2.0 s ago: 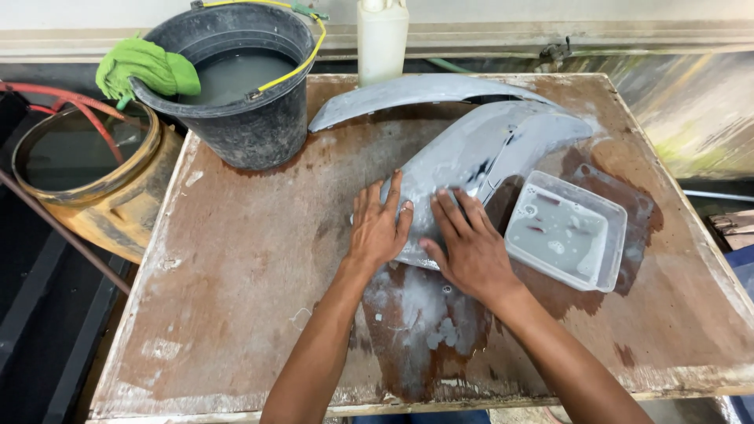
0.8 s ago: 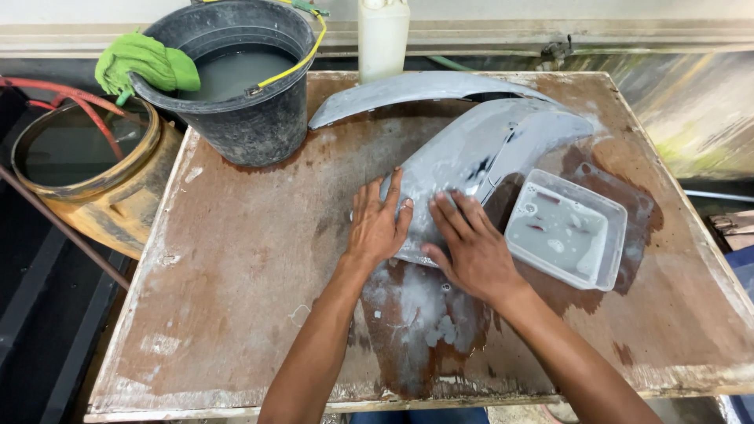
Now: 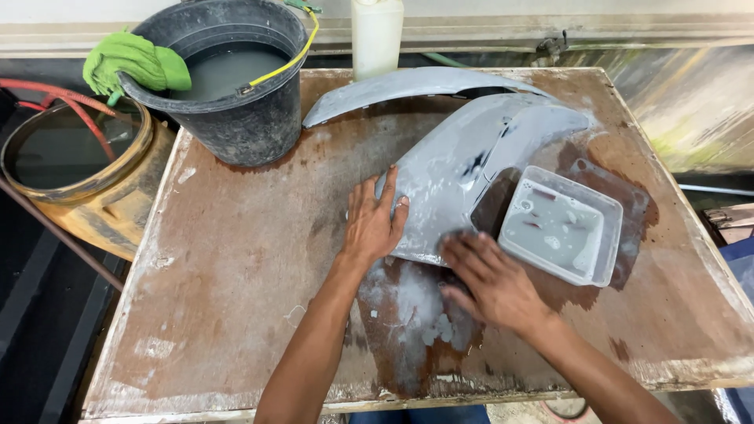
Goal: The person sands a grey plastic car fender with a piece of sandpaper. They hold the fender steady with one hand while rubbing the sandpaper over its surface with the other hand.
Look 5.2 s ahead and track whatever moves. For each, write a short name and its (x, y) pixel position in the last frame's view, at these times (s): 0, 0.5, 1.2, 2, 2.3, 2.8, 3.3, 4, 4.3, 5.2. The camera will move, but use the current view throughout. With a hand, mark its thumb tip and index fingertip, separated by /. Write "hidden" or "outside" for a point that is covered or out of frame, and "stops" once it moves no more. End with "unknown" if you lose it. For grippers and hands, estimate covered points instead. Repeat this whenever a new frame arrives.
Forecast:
small piece of sandpaper: (459, 244) (469, 246) (471, 207) (458, 233) (451, 237) (448, 234) (454, 216) (438, 250) (454, 195) (451, 208)
left hand: (403, 201)/(395, 167) (403, 201)/(394, 166) (405, 202)/(396, 167) (423, 220)/(403, 172) (414, 211)/(403, 169) stops
right hand: (440, 284)/(439, 246) (448, 280)/(450, 245) (469, 224)/(459, 212) (460, 258)/(445, 245) (453, 263)/(438, 253) (445, 259)/(431, 248) (449, 237)/(440, 229) (438, 270)/(425, 261) (450, 216)/(442, 206) (448, 235)/(438, 225)

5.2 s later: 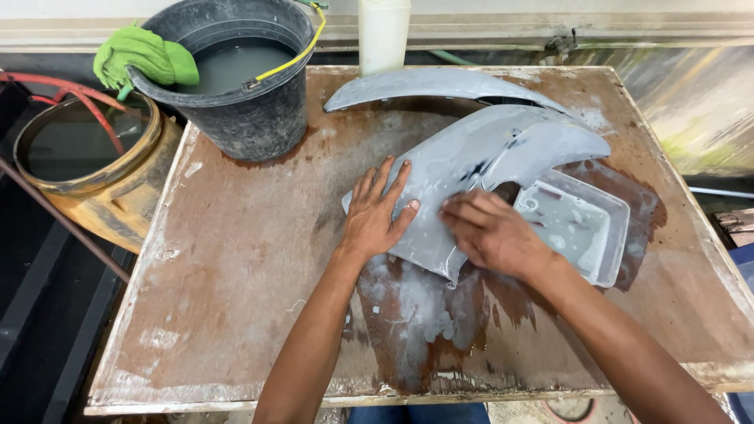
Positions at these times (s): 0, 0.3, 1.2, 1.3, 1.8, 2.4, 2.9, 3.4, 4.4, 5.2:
small piece of sandpaper: (455, 207) (446, 257) (448, 265) (446, 254) (436, 254) (415, 247) (414, 247) (412, 249) (424, 247) (423, 242)
right hand: (451, 235)/(442, 224) (450, 278)/(440, 272) (449, 287)/(439, 279) (444, 271)/(436, 265) (431, 278)/(426, 263) (412, 274)/(404, 251) (413, 276)/(404, 255) (412, 278)/(402, 256) (423, 276)/(413, 254) (417, 272)/(410, 248)

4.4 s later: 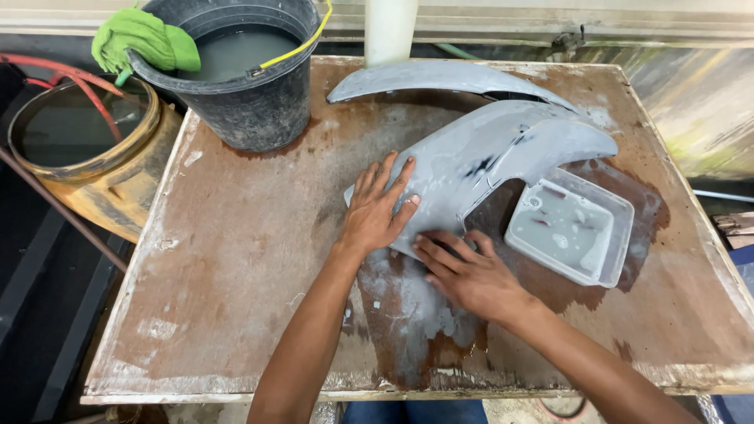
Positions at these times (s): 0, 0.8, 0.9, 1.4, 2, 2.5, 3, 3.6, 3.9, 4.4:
small piece of sandpaper: (428, 243) (426, 237) (426, 236) (434, 237) (455, 250) (451, 252) (436, 254) (418, 247) (438, 257) (432, 252)
right hand: (426, 272)/(417, 249) (420, 267)/(414, 243) (423, 267)/(416, 243) (429, 269)/(422, 244) (452, 284)/(444, 259) (446, 287)/(439, 262) (432, 285)/(423, 259) (423, 274)/(410, 255) (444, 279)/(429, 267) (438, 269)/(423, 259)

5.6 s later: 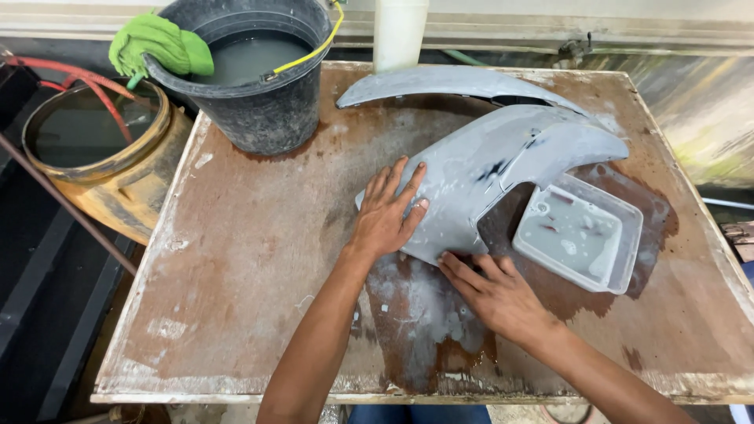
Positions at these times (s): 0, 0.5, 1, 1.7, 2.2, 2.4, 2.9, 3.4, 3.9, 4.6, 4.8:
small piece of sandpaper: (455, 260) (456, 261) (460, 253) (447, 225) (448, 230) (463, 256) (463, 227) (454, 261) (442, 256) (454, 263) (461, 235)
left hand: (424, 203)/(423, 166) (424, 204)/(424, 167) (424, 202)/(425, 166) (422, 202)/(423, 165) (422, 202)/(423, 164) (422, 201)/(423, 165) (418, 197)/(417, 157) (425, 187)/(413, 150) stops
right hand: (462, 281)/(442, 265) (465, 281)/(445, 266) (465, 273)/(449, 260) (448, 245)/(435, 232) (448, 253)/(434, 234) (472, 282)/(453, 265) (464, 250)/(450, 230) (457, 279)/(445, 271) (446, 274)/(430, 264) (459, 281)/(443, 270) (462, 255)/(444, 241)

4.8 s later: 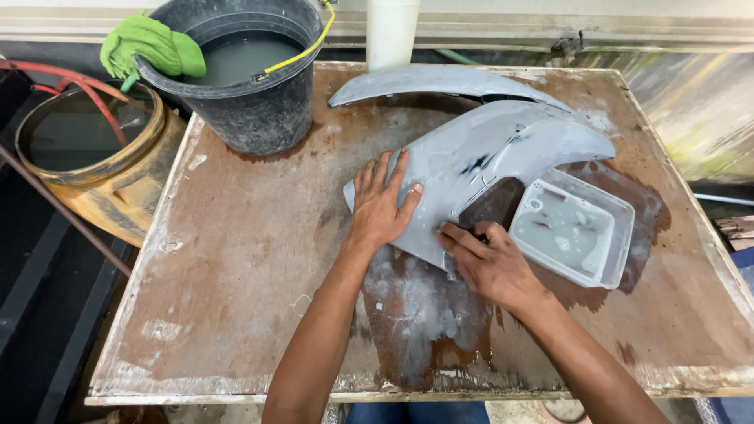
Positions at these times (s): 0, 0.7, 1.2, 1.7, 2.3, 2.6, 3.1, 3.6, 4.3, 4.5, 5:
small piece of sandpaper: (452, 232) (452, 240) (457, 225) (451, 240) (444, 257) (440, 260) (448, 249) (453, 236) (441, 253) (438, 253) (448, 258)
right hand: (454, 252)/(436, 239) (451, 259)/(433, 247) (460, 245)/(442, 231) (455, 262)/(436, 250) (450, 273)/(432, 263) (442, 278)/(423, 268) (453, 267)/(434, 257) (458, 252)/(438, 241) (441, 270)/(431, 265) (441, 268)/(430, 266) (452, 277)/(438, 270)

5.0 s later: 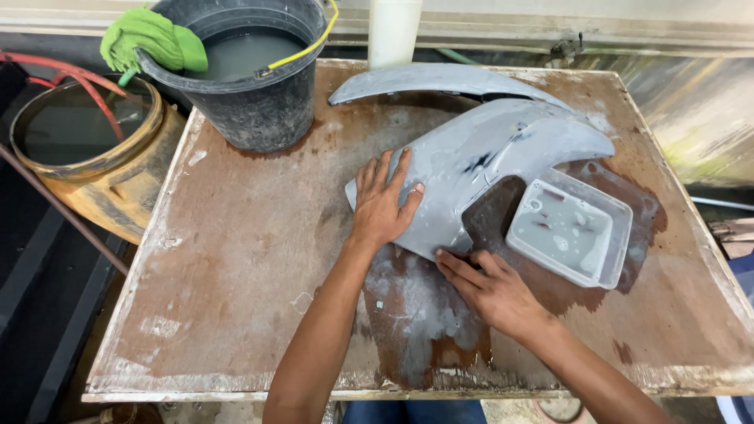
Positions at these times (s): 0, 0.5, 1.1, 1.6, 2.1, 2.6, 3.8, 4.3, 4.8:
small piece of sandpaper: (450, 257) (450, 255) (430, 241) (434, 246) (448, 253) (454, 254) (441, 252) (449, 256) (451, 257)
right hand: (454, 275)/(439, 268) (455, 274)/(437, 263) (430, 258)/(413, 247) (440, 262)/(423, 255) (453, 271)/(434, 261) (460, 276)/(440, 264) (446, 270)/(428, 258) (453, 277)/(437, 266) (456, 280)/(437, 264)

